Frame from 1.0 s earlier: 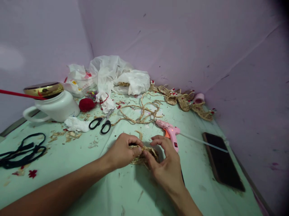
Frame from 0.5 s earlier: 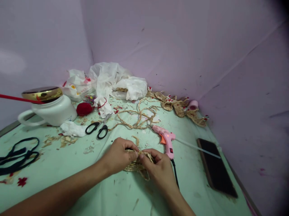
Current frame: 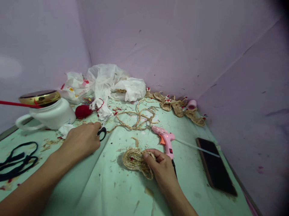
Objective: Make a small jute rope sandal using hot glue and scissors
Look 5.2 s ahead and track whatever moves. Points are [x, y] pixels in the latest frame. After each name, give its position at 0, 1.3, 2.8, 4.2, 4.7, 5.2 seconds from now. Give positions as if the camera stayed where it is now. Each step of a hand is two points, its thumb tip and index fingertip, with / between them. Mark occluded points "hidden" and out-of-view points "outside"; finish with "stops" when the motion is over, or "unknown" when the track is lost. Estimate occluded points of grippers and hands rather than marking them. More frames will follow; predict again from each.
small jute rope sandal: [138, 161] [149, 150] [144, 152] [142, 154] [141, 153] [139, 157]
black-handled scissors: [101, 129] hidden hidden [125, 167] [124, 171] [122, 174]
right hand: [143, 152]/[142, 154] [155, 147]/[151, 147] [150, 148]/[149, 147] [151, 152]/[146, 151] [149, 153]/[147, 153] [146, 155]/[143, 155]

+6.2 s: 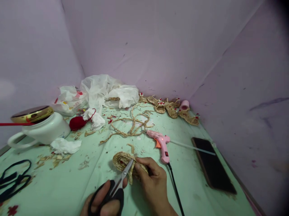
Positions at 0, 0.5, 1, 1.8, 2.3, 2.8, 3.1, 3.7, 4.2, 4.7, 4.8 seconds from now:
small jute rope sandal: [127, 164] [132, 165] [134, 162] [133, 170] [132, 170] [129, 174] [130, 173] [130, 173] [136, 177] [131, 161] [135, 167]
black-handled scissors: hidden hidden [90, 165] [81, 154] stops
right hand: [137, 163]/[134, 161] [140, 161]/[137, 160] [141, 155]/[140, 153] [139, 167]/[132, 161] [137, 167]/[134, 170] [136, 169]/[133, 174] [137, 169]/[132, 170] [136, 174]/[132, 176] [151, 162]/[144, 162] [144, 161]/[141, 155] [144, 163]/[139, 158]

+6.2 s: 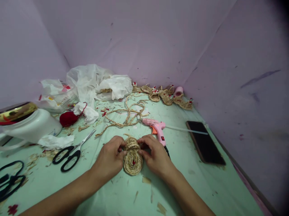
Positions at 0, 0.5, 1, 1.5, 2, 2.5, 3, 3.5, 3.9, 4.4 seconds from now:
small jute rope sandal: [132, 157] [133, 156] [134, 157] [133, 157] [132, 157] [134, 156] [135, 157] [137, 152] [138, 156] [139, 159]
left hand: [124, 151]/[127, 149] [128, 148]/[128, 144] [128, 142]/[130, 144] [130, 149]/[131, 140] [123, 155]/[124, 159] [133, 157]/[130, 154] [135, 160]/[131, 158] [135, 158]/[136, 164] [136, 160]/[139, 167] [135, 161]/[139, 159]
right hand: [142, 151]/[136, 144] [140, 146]/[138, 144] [141, 147]/[139, 147] [142, 148]/[140, 145] [141, 153]/[141, 149] [140, 151]/[134, 150] [140, 154]/[136, 155] [140, 151]/[139, 155] [144, 155]/[139, 148] [147, 156]/[139, 146]

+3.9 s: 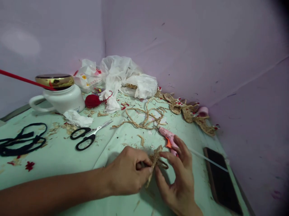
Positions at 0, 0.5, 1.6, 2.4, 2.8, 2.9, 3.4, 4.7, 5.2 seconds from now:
small jute rope sandal: [154, 165] [155, 168] [149, 167] [153, 175] [145, 164] [142, 158] [144, 155] [141, 156] [140, 158]
left hand: [150, 168]/[151, 177] [150, 169]/[155, 168] [149, 160]/[153, 164] [149, 161]/[155, 167] [148, 157]/[146, 148] [144, 150]/[142, 142] [137, 148]/[139, 145] [143, 145]/[144, 141] [137, 146]/[136, 147]
right hand: [160, 166]/[158, 158] [161, 169]/[158, 155] [155, 164]/[154, 152] [156, 165]/[152, 153] [159, 160]/[161, 139] [166, 155]/[168, 139] [155, 156]/[153, 151] [152, 148]/[150, 143] [151, 150]/[148, 145]

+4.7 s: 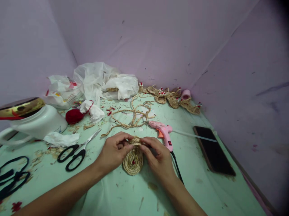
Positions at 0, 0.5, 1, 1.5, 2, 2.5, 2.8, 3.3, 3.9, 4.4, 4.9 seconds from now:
small jute rope sandal: [134, 157] [134, 159] [134, 160] [135, 158] [138, 152] [137, 160] [138, 160] [136, 162] [136, 161] [140, 156] [142, 159]
left hand: [134, 145]/[135, 141] [129, 147]/[129, 148] [133, 149]/[135, 142] [128, 152]/[133, 142] [130, 152]/[134, 134] [139, 149]/[136, 140] [138, 150]/[135, 143] [140, 155]/[135, 152] [142, 153]/[136, 152] [135, 153]/[133, 140] [134, 154]/[139, 148]
right hand: [143, 145]/[139, 141] [143, 147]/[138, 143] [143, 147]/[137, 144] [148, 156]/[144, 150] [147, 152]/[145, 142] [145, 153]/[142, 148] [144, 154]/[143, 153] [144, 156]/[142, 158] [147, 152]/[144, 155] [146, 154]/[147, 151] [146, 153]/[148, 141]

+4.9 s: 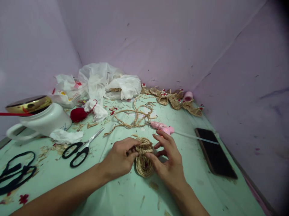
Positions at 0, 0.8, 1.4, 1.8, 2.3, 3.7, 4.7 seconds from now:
small jute rope sandal: [144, 158] [150, 154] [148, 151] [147, 150] [149, 150] [144, 157] [139, 156]
left hand: [136, 153]/[141, 147] [141, 157]/[142, 148] [140, 156]/[143, 163] [139, 154]/[138, 163] [140, 156]/[143, 157] [138, 153]/[143, 154] [128, 144]/[134, 140]
right hand: [148, 153]/[151, 140] [142, 157]/[152, 136] [144, 157]/[153, 134] [142, 158]/[151, 136] [144, 157]/[149, 139] [150, 153]/[145, 154] [151, 151]/[149, 148]

